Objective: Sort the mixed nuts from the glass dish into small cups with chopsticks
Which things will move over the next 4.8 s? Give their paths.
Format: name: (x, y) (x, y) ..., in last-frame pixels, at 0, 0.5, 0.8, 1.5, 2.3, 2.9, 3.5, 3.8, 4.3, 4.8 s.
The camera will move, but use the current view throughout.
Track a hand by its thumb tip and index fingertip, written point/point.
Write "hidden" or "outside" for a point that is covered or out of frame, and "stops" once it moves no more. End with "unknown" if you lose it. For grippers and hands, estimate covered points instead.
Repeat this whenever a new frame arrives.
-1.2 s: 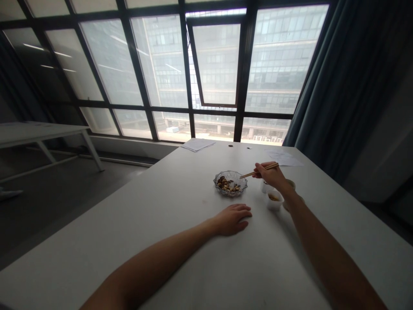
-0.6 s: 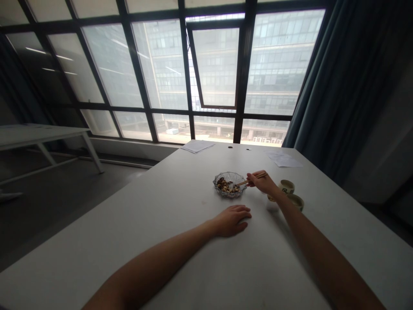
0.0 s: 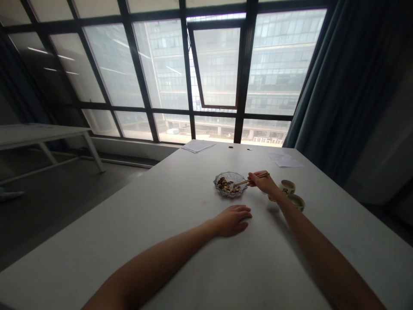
pair of wooden chopsticks: (250, 180) (251, 180) (253, 179) (311, 158) (312, 171) (253, 181) (252, 181) (253, 181) (253, 181) (259, 173)
right hand: (247, 173)/(248, 179) (250, 169)/(249, 179) (254, 167)/(251, 178) (308, 144)/(300, 158) (299, 161)/(304, 169) (248, 174)/(251, 181) (247, 176)/(250, 182) (247, 176)/(249, 183) (249, 169)/(250, 180) (256, 162)/(256, 172)

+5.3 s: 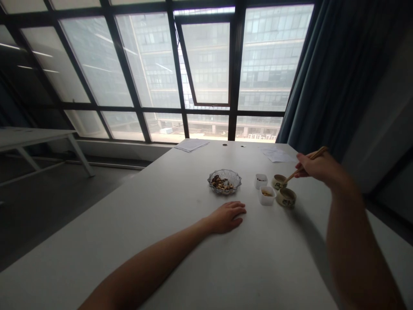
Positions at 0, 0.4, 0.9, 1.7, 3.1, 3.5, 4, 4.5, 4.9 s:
pair of wooden chopsticks: (306, 164) (299, 170) (295, 173) (244, 177) (296, 158) (303, 171) (304, 165) (249, 173) (245, 179)
right hand: (293, 155)/(297, 163) (283, 163)/(292, 167) (283, 170)/(288, 172) (238, 172)/(242, 179) (290, 147)/(287, 158) (288, 165)/(297, 170) (290, 158)/(295, 163) (244, 166)/(245, 172) (241, 170)/(242, 177)

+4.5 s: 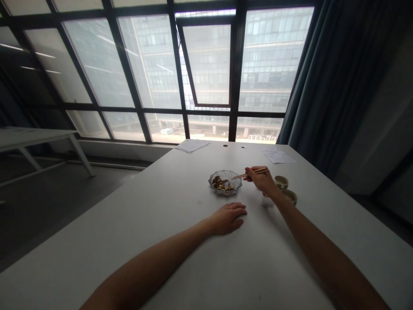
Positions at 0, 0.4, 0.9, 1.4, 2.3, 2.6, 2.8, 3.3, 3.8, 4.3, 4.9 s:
pair of wooden chopsticks: (249, 174) (246, 180) (245, 180) (245, 179) (245, 180) (246, 179) (254, 171) (277, 167) (256, 170) (244, 180) (244, 179)
right hand: (245, 167)/(246, 173) (241, 171)/(243, 178) (240, 172)/(242, 179) (241, 170)/(242, 179) (241, 172)/(243, 181) (244, 169)/(245, 179) (251, 161)/(251, 172) (271, 160)/(273, 166) (250, 165)/(252, 170) (238, 174)/(241, 181) (239, 172)/(242, 179)

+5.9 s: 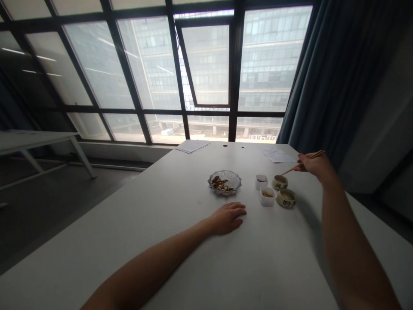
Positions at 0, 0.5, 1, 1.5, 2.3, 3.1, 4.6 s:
pair of wooden chopsticks: (303, 164) (279, 157) (243, 176) (243, 178) (293, 166) (254, 170) (244, 179)
right hand: (298, 156)/(299, 159) (273, 148)/(273, 155) (238, 169)/(240, 177) (239, 169)/(241, 178) (283, 157)/(286, 164) (247, 162)/(249, 170) (241, 170)/(243, 180)

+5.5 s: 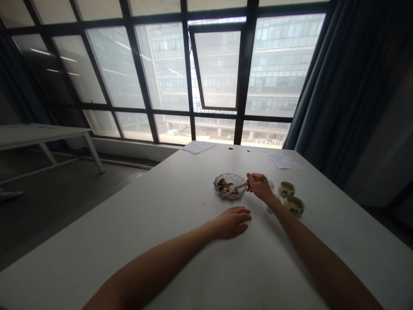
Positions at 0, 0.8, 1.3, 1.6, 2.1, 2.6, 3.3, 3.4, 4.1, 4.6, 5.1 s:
pair of wooden chopsticks: (249, 183) (251, 183) (265, 172) (289, 167) (284, 169) (246, 181) (248, 181) (255, 176) (281, 171) (246, 181) (243, 183)
right hand: (246, 173)/(248, 183) (247, 174)/(250, 184) (267, 161)/(263, 172) (287, 153)/(285, 166) (277, 158)/(279, 166) (243, 176)/(243, 183) (247, 172)/(246, 180) (252, 166)/(252, 175) (274, 161)/(277, 168) (242, 176)/(243, 183) (241, 179)/(241, 186)

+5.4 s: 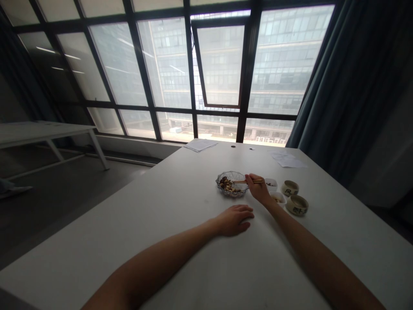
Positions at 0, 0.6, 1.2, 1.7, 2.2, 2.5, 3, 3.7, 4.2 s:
pair of wooden chopsticks: (248, 182) (285, 163) (274, 167) (248, 181) (251, 179) (256, 175) (250, 181) (293, 161) (287, 164)
right hand: (246, 175)/(248, 185) (280, 153)/(279, 163) (269, 158)/(268, 165) (245, 174)/(245, 182) (250, 169)/(250, 178) (254, 167)/(253, 175) (248, 173)/(248, 181) (290, 150)/(287, 160) (282, 154)/(282, 162)

